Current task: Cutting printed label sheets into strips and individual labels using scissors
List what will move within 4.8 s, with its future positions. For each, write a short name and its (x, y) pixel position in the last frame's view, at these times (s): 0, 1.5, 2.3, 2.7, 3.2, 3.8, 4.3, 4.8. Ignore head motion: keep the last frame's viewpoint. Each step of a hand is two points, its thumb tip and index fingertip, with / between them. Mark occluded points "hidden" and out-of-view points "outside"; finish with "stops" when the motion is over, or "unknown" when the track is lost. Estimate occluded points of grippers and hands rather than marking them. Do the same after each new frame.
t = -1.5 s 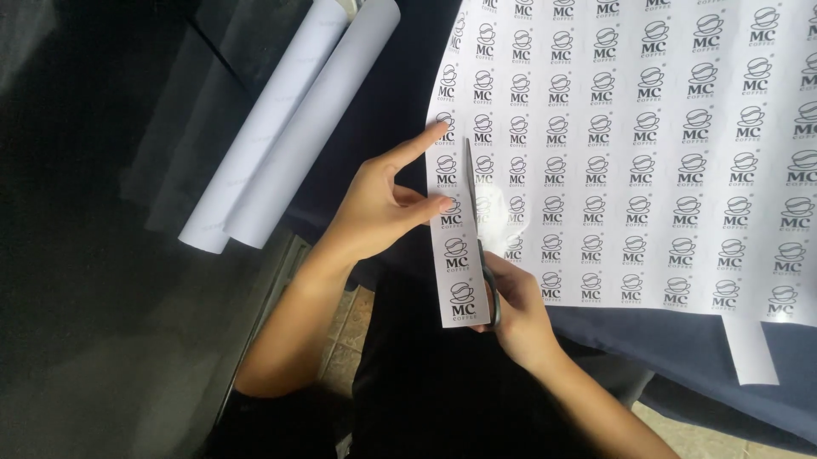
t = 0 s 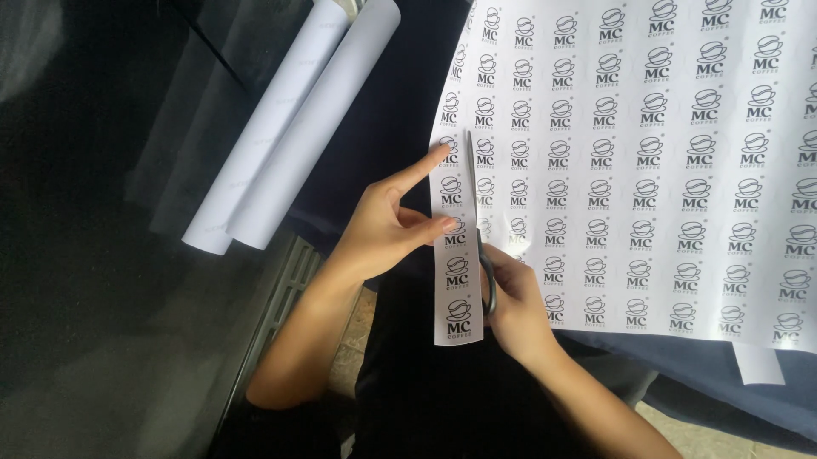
black-handled scissors: (480, 233) (489, 216) (492, 193) (497, 183) (502, 158) (513, 139) (508, 139) (522, 122)
large printed label sheet: (634, 168) (659, 157) (661, 146) (668, 124) (669, 124) (695, 136) (690, 138) (702, 141)
long printed label strip: (452, 176) (459, 174) (456, 178) (455, 161) (460, 167) (468, 173) (465, 174) (468, 183)
left hand: (446, 224)/(441, 161) (458, 180)/(452, 99) (464, 193)/(459, 100) (466, 121)/(473, 26) (469, 122)/(471, 29) (481, 131)/(488, 40) (477, 132)/(480, 39) (484, 142)/(493, 48)
right hand: (466, 256)/(457, 276) (474, 231)/(470, 248) (469, 216)/(463, 229) (478, 213)/(467, 215) (486, 189)/(475, 204) (498, 176)/(488, 200) (486, 178)/(481, 201) (504, 158)/(492, 187)

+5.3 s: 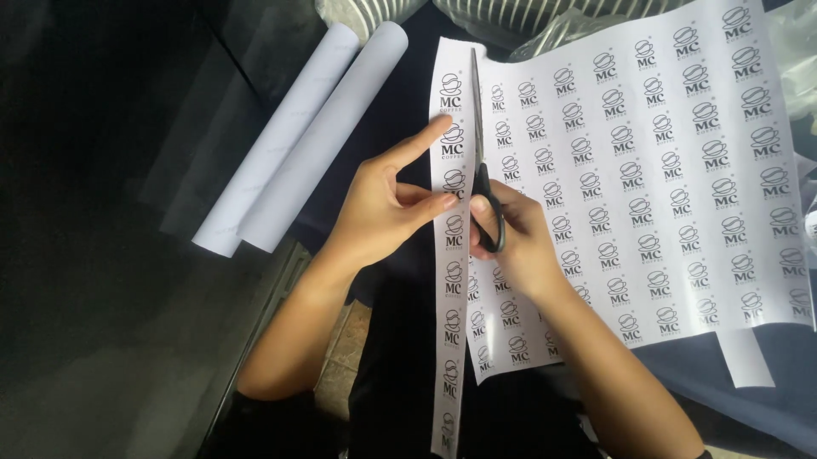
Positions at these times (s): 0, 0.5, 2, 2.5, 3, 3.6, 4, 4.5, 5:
black-handled scissors: (480, 161) (464, 163) hidden hidden (517, 394) (488, 337) (485, 335) (484, 332) (481, 330)
large printed label sheet: (632, 189) (642, 207) (642, 207) (646, 157) (591, 162) (587, 186) (588, 187) (594, 183) (600, 182)
long printed label strip: (452, 245) (438, 269) (397, 161) (384, 151) stops
left hand: (451, 203)/(446, 129) (433, 226)/(424, 154) (394, 93)/(335, 55) (486, 214)/(504, 198) (443, 254)/(438, 160) (458, 276)/(458, 173) stops
right hand: (470, 193)/(469, 224) (455, 197)/(460, 225) unknown

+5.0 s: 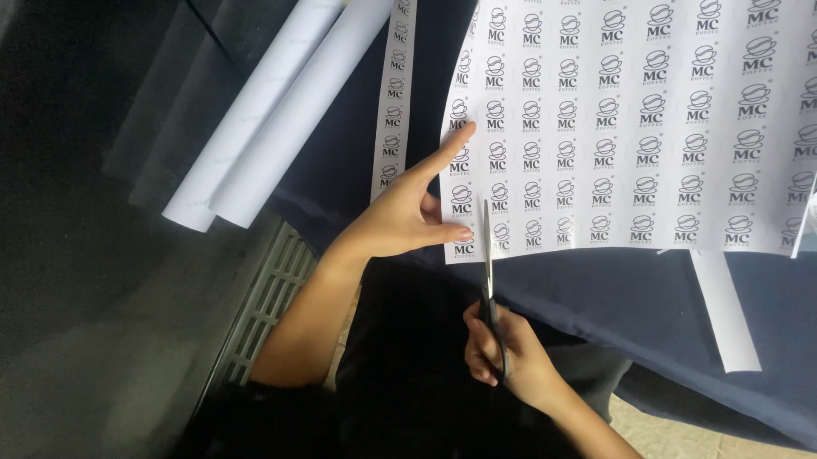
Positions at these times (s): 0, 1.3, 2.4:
black-handled scissors: (490, 295) (485, 270) (484, 253)
left hand: (468, 235)/(471, 125) (464, 213)/(459, 133) (460, 221)/(453, 140)
right hand: (471, 320)/(473, 336) (460, 290)/(464, 314) (461, 273)/(474, 299)

